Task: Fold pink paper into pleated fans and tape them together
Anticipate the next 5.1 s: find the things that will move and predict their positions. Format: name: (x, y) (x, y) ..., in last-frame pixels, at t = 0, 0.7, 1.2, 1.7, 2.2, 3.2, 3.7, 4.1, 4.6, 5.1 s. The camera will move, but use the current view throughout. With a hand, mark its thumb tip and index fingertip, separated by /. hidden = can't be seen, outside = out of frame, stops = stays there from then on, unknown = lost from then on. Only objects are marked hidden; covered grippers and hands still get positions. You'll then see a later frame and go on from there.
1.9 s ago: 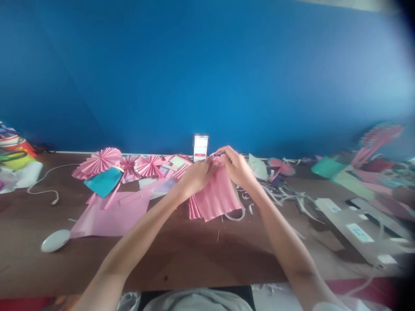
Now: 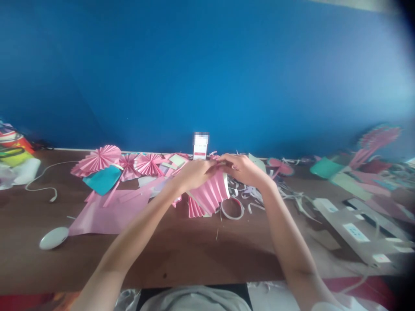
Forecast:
pink creased paper sheet with taped edges: (210, 186) (211, 186) (213, 181) (216, 178) (217, 178) (217, 178) (218, 181) (219, 183) (219, 184) (215, 178)
left hand: (217, 167)/(220, 168) (215, 167)/(217, 170) (211, 168)/(212, 173) (210, 170)/(211, 174) (210, 171)/(209, 175) (213, 167)/(214, 171) (209, 171)/(212, 175) (210, 170)/(214, 173) (210, 169)/(212, 175) (204, 164)/(206, 166)
right hand: (221, 167)/(216, 165) (225, 163)/(220, 165) (222, 163)/(217, 165) (219, 165)/(219, 170) (219, 164)/(217, 169) (216, 167)/(215, 170) (216, 168)/(215, 172) (215, 168)/(215, 170) (217, 166)/(215, 169) (231, 158)/(225, 160)

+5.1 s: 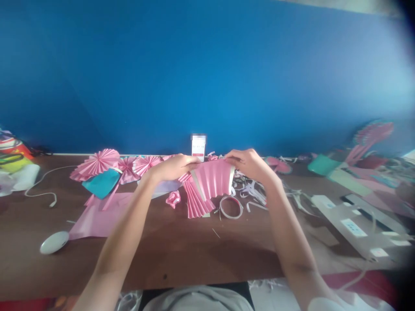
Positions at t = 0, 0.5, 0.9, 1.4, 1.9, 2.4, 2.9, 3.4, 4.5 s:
pink creased paper sheet with taped edges: (213, 179) (210, 180) (204, 185) (205, 181) (207, 183) (207, 192) (208, 186) (213, 181) (212, 179)
left hand: (202, 165)/(204, 167) (193, 171)/(198, 168) (207, 176)/(205, 174) (205, 174)/(204, 175) (202, 177)/(205, 176) (194, 186)/(203, 181) (192, 180)/(201, 167) unknown
right hand: (228, 159)/(223, 161) (228, 160)/(222, 159) (220, 166)/(213, 167) (218, 164)/(211, 165) (217, 168)/(209, 164) (217, 167)/(209, 167) (224, 162)/(214, 161) (228, 157)/(218, 160) (221, 159)/(217, 157)

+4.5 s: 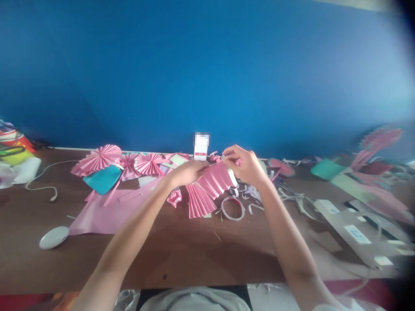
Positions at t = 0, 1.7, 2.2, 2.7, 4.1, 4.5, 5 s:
pink creased paper sheet with taped edges: (216, 180) (217, 191) (222, 186) (208, 188) (208, 196) (205, 197) (201, 179)
right hand: (226, 160)/(222, 157) (226, 167)/(227, 172) (231, 162)/(229, 167) (216, 147)/(216, 149) (206, 140)/(208, 138) (205, 142)/(208, 140) (211, 140)/(208, 148)

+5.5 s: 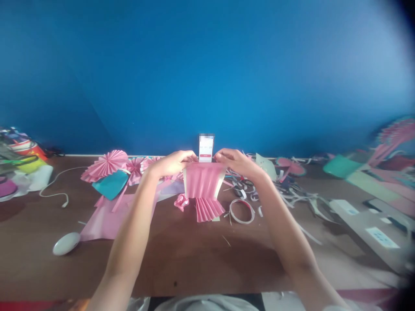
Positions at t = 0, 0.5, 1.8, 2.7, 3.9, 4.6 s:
left hand: (193, 165)/(199, 163) (200, 166)/(202, 163) (216, 170)/(205, 172) (211, 160)/(207, 169) (213, 166)/(211, 169) (210, 162)/(213, 160)
right hand: (215, 157)/(216, 162) (212, 159)/(211, 159) (210, 142)/(213, 142) (210, 144)/(211, 144) (213, 144)/(214, 146) (218, 154)/(217, 158)

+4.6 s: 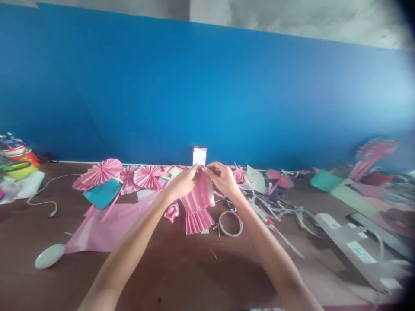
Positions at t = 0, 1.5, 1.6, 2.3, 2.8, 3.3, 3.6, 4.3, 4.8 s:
pink creased paper sheet with taped edges: (198, 192) (195, 199) (195, 200) (205, 205) (201, 207) (198, 201) (200, 203) (204, 199) (210, 201)
left hand: (200, 175)/(203, 174) (206, 182)/(199, 186) (207, 181)/(201, 185) (207, 174)/(209, 180) (210, 175)/(203, 188) (207, 172)/(204, 186) (209, 177)/(206, 186) (209, 185)/(205, 186) (212, 180)/(214, 181)
right hand: (207, 169)/(206, 172) (211, 179)/(201, 176) (213, 180)/(202, 175) (217, 176)/(206, 165) (217, 181)/(205, 166) (211, 176)/(206, 175) (215, 175)/(209, 175) (210, 179)/(203, 174) (214, 176)/(206, 163)

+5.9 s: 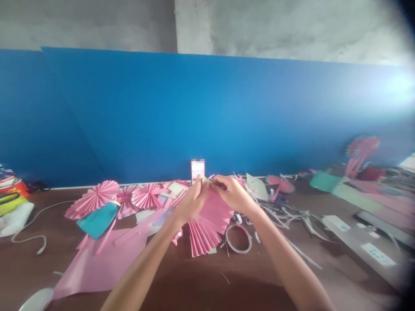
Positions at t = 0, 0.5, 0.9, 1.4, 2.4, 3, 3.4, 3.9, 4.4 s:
pink creased paper sheet with taped edges: (213, 207) (218, 207) (217, 206) (218, 207) (221, 204) (216, 203) (202, 193) (200, 192) (202, 196)
right hand: (211, 184)/(212, 192) (217, 184)/(215, 190) (215, 184)/(209, 186) (216, 184)/(215, 186) (220, 180)/(220, 183) (218, 177)/(217, 182) (202, 171)/(199, 164) (202, 170)/(199, 163) (201, 174)/(200, 167)

